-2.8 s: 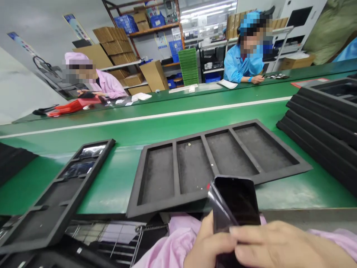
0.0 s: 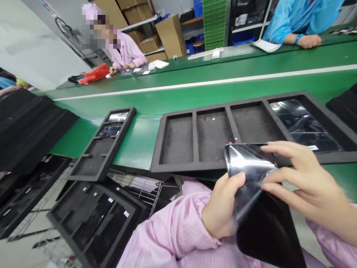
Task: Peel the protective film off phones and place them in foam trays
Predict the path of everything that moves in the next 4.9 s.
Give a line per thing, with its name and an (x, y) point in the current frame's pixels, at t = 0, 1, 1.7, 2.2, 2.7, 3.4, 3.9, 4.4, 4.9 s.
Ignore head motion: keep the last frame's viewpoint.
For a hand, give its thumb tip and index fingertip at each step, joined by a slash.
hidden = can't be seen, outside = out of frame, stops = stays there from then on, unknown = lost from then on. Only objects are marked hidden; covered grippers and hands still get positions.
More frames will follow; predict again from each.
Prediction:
stack of black phones: (263, 210) (248, 208) (231, 198) (246, 193) (237, 188) (236, 191) (191, 188) (222, 192) (228, 189)
black phone: (263, 210) (263, 221) (272, 124) (247, 125) stops
black phone: hidden hidden (232, 201) (247, 194) (237, 191) (236, 191) (219, 130) (206, 132) (206, 132)
left hand: (247, 172)/(256, 170) (233, 172)/(241, 176) (230, 204)/(237, 179) (242, 215)/(246, 187) (238, 187)/(236, 175) (216, 158)/(223, 156) (189, 179)/(190, 173) (225, 202)/(229, 190) (219, 167)/(221, 176)
right hand: (266, 179)/(266, 184) (265, 184)/(265, 181) (279, 115)/(275, 115) (243, 154)/(237, 160) (268, 243)/(242, 235) (247, 154)/(247, 157) (223, 118)/(230, 128) (219, 147)/(217, 154) (251, 206)/(227, 206)

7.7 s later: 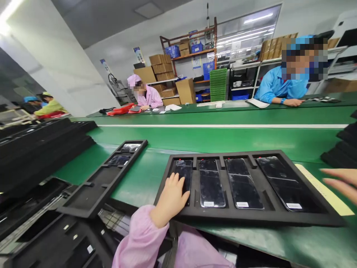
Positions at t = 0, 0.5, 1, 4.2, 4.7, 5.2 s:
notched black foam tray: (237, 185) (237, 185) (237, 185) (232, 191) (239, 201) (230, 203)
phone with exposed battery: (181, 179) (178, 173) (178, 175) (181, 184) (182, 195) (188, 200)
phone with exposed battery: (211, 182) (211, 182) (211, 182) (208, 181) (207, 190) (202, 186)
phone with exposed battery: (243, 182) (243, 182) (243, 182) (234, 180) (226, 179) hidden
phone with exposed battery: (286, 183) (286, 169) (280, 181) hidden hidden hidden
left hand: (183, 189)/(182, 177) (182, 180)/(188, 170) (200, 181)/(196, 167) (161, 188)/(162, 179) (159, 189)/(168, 179) (170, 201)/(174, 194)
right hand: (297, 175)/(292, 173) (286, 167)/(278, 157) (261, 168)/(259, 164) unknown

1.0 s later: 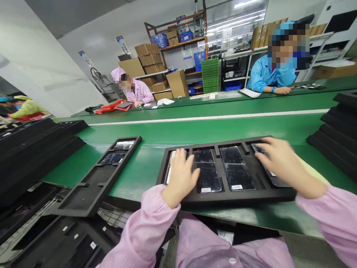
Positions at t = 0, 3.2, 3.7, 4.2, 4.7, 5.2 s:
notched black foam tray: (224, 170) (224, 177) (230, 185) (221, 187) stops
phone with exposed battery: (174, 167) (178, 175) (179, 186) (185, 190) stops
phone with exposed battery: (208, 170) (204, 170) (204, 178) (198, 175) stops
phone with exposed battery: (237, 168) (229, 167) (221, 167) hidden hidden hidden
left hand: (196, 171)/(192, 158) (159, 180)/(160, 173) (157, 182)/(165, 172) (168, 192)/(171, 185) (181, 196)/(173, 183) (181, 193)/(174, 182)

